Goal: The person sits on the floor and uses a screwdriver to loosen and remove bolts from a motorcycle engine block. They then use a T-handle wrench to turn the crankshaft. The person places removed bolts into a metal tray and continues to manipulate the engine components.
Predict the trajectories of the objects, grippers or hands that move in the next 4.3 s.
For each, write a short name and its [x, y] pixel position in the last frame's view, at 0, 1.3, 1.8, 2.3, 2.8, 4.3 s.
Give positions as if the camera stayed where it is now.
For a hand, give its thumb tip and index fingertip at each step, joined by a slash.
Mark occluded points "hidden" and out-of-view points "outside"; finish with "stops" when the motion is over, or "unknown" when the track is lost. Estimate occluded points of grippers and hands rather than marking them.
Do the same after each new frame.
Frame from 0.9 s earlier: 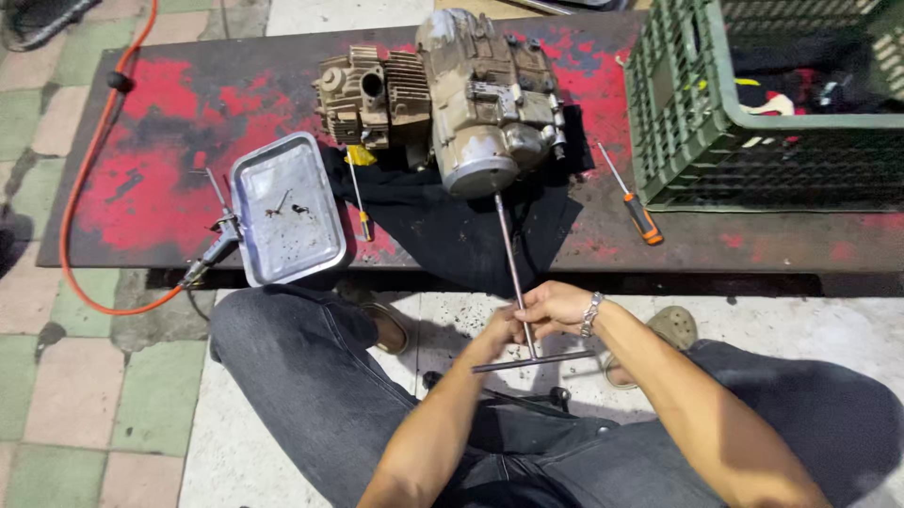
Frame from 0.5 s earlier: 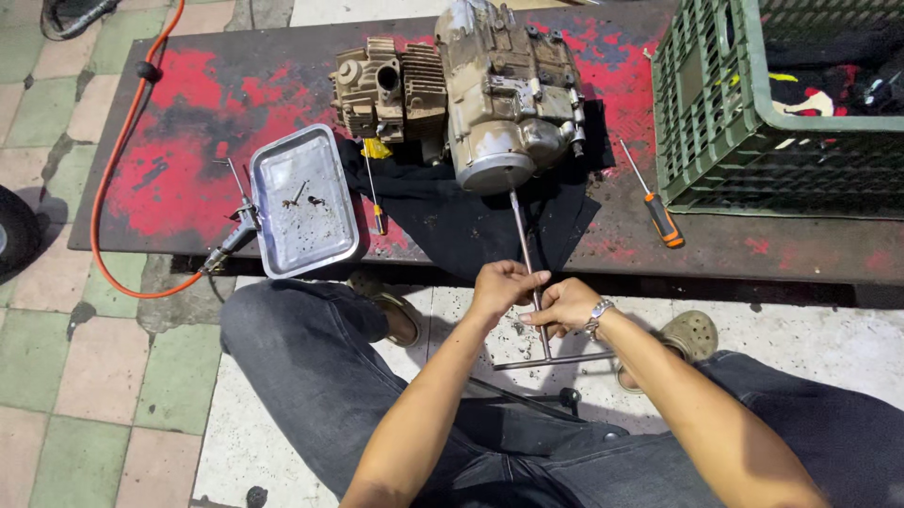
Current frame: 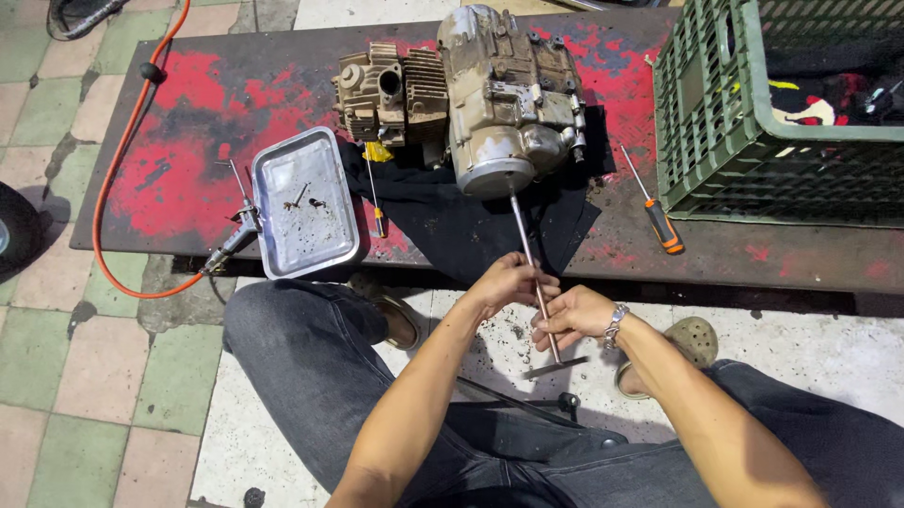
metal T-handle wrench: [537, 288] [536, 293] [534, 295] [524, 299] [527, 305] [419, 268]
left hand: [536, 266]/[539, 265] [531, 269]/[537, 261] [528, 265]/[534, 253] [516, 261]/[522, 247] [500, 225]/[512, 220] [319, 239]/[306, 234]
right hand: [540, 322]/[537, 327] [540, 321]/[534, 322] [539, 324]/[531, 328] [528, 326]/[517, 321] [522, 325]/[524, 336] [414, 283]/[423, 292]

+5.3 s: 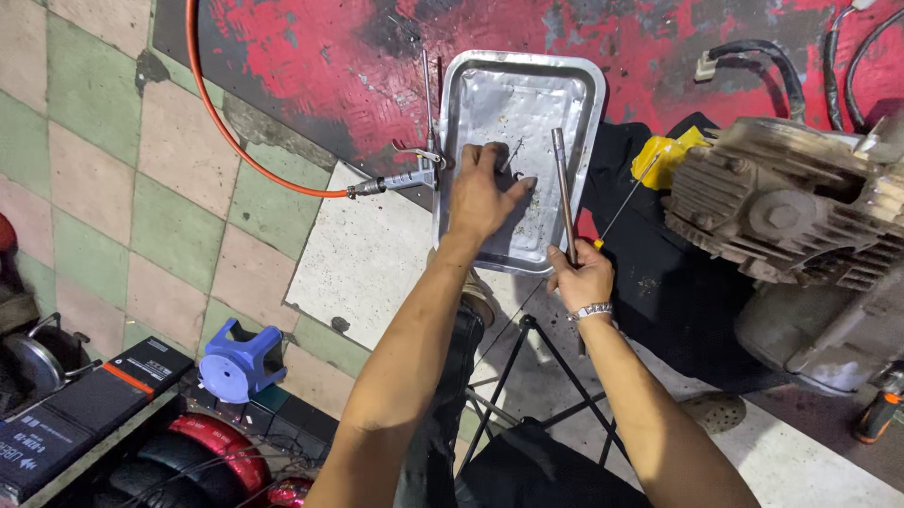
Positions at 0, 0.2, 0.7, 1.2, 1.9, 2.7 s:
metal T-handle wrench: [569, 233] [567, 234] [567, 237] [559, 232] [582, 213] [615, 226]
rectangular metal tray: [518, 159] [518, 159] [518, 159] [510, 158] [535, 119] [584, 132]
bunch of small bolts: [508, 158] [508, 177] [479, 165] [478, 164] [410, 278] [379, 297]
air blow gun with orange hose: [411, 176] [411, 176] [411, 176] [391, 200] [412, 233] [412, 233]
left hand: [526, 184]/[501, 151] [515, 186]/[508, 174] [482, 178]/[471, 155] [490, 173]/[475, 159] [431, 263]/[435, 261] [400, 293]/[408, 291]
right hand: [549, 249]/[551, 252] [547, 250]/[551, 256] [548, 251]/[552, 259] [545, 256]/[555, 263] [601, 231]/[620, 208] [629, 254]/[653, 234]

